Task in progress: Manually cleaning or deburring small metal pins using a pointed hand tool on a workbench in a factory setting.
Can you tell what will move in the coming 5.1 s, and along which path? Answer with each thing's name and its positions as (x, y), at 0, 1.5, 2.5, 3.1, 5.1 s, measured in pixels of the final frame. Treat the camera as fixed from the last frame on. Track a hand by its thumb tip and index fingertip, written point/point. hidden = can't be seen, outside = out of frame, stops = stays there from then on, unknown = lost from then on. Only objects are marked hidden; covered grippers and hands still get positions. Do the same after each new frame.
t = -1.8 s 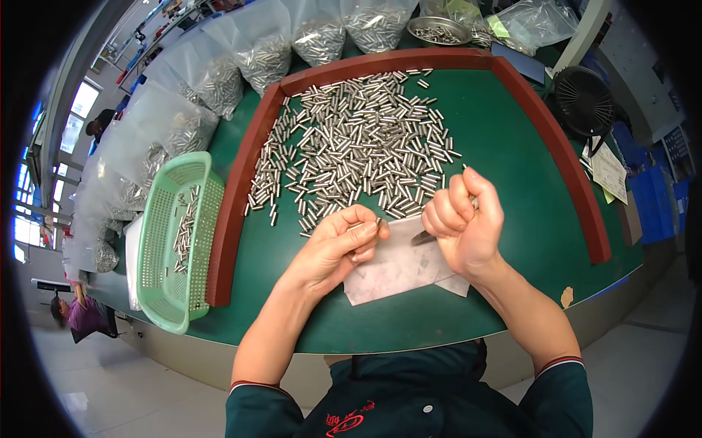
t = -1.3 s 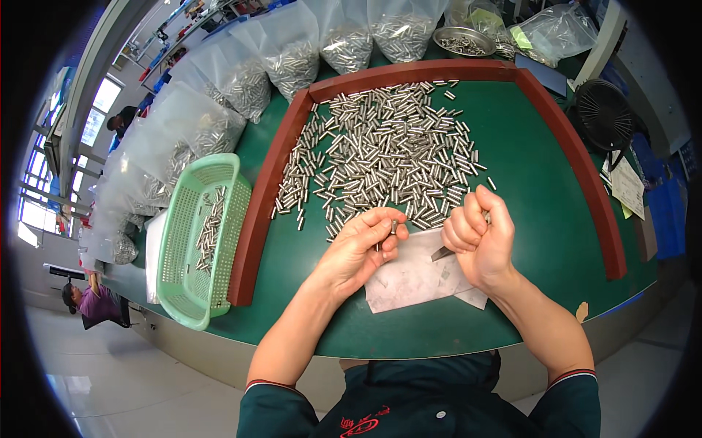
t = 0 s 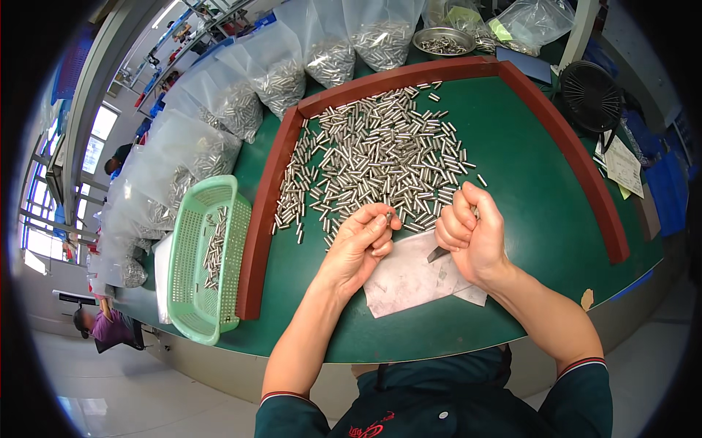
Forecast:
small metal pin: (388, 218) (414, 265) (401, 247) (389, 235) (380, 240)
left hand: (381, 218)/(387, 211) (409, 271)/(400, 269) (399, 247)/(400, 249) (381, 225)/(401, 228) (372, 212)/(394, 229)
right hand: (463, 187)/(473, 223) (461, 199)/(466, 246) (480, 179)/(485, 223) (469, 182)/(477, 225) (468, 181)/(477, 221)

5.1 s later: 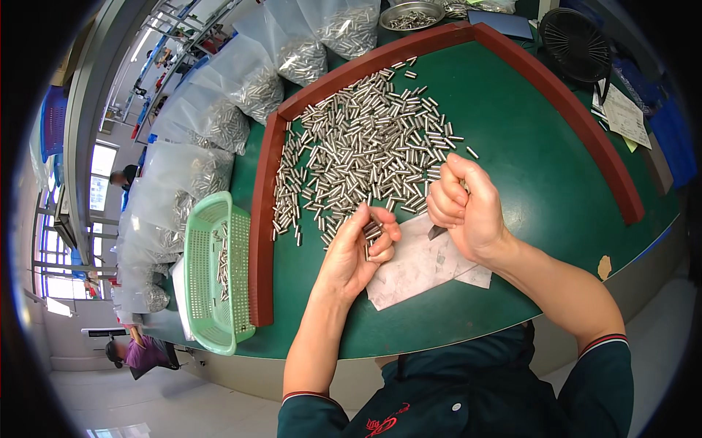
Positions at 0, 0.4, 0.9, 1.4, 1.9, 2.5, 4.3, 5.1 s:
pointed metal hand tool: (437, 231) (437, 231) (438, 231) (437, 231) (436, 231) (421, 243) (435, 237) (435, 236)
small metal pin: hidden (402, 217) (390, 213) (388, 218) (398, 234) (408, 252) (393, 225) hidden
left hand: (359, 205)/(384, 219) (407, 216)/(402, 212) (378, 207)/(384, 210) (379, 216)/(386, 211) (408, 245)/(401, 246) (404, 255)/(394, 254) (383, 226)/(391, 226) (329, 204)/(346, 209)
right hand: (450, 156)/(467, 198) (449, 156)/(465, 198) (448, 155)/(463, 197) (448, 156)/(464, 197) (448, 158)/(465, 201) (440, 179)/(456, 224) (439, 167)/(459, 209) (442, 166)/(460, 207)

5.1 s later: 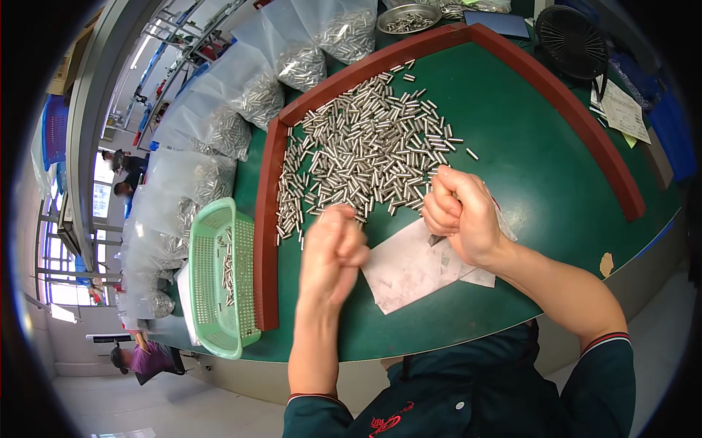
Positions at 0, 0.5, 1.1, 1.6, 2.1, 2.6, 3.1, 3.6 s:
left hand: (330, 209)/(347, 214) (228, 235)/(217, 233) (357, 253)/(349, 245) (348, 220)/(362, 219) (358, 225)/(367, 218) (350, 218)/(369, 217) (312, 208)/(336, 231) (343, 257)/(336, 253)

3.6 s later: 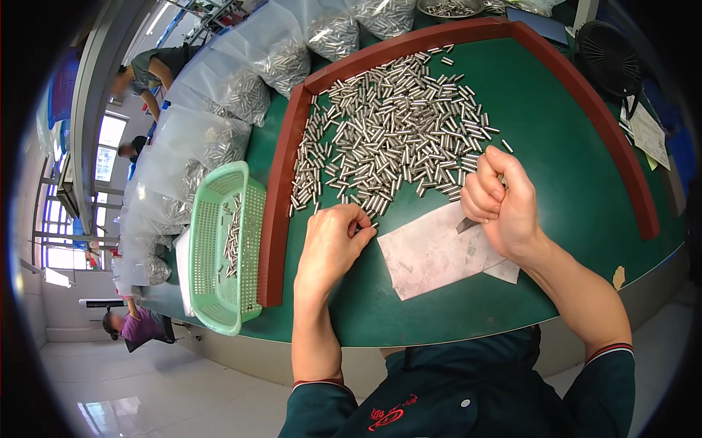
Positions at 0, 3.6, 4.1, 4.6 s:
left hand: (364, 234)/(357, 229) (385, 195)/(381, 201) (384, 192)/(379, 194) (390, 203)/(387, 198)

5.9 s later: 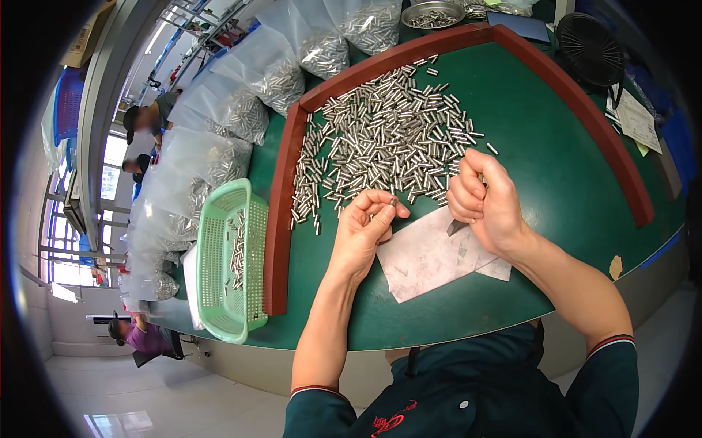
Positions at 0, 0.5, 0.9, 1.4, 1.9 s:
left hand: (389, 207)/(389, 201) (377, 198)/(388, 198) (353, 195)/(364, 207) (389, 209)/(386, 206) (378, 202)/(386, 206)

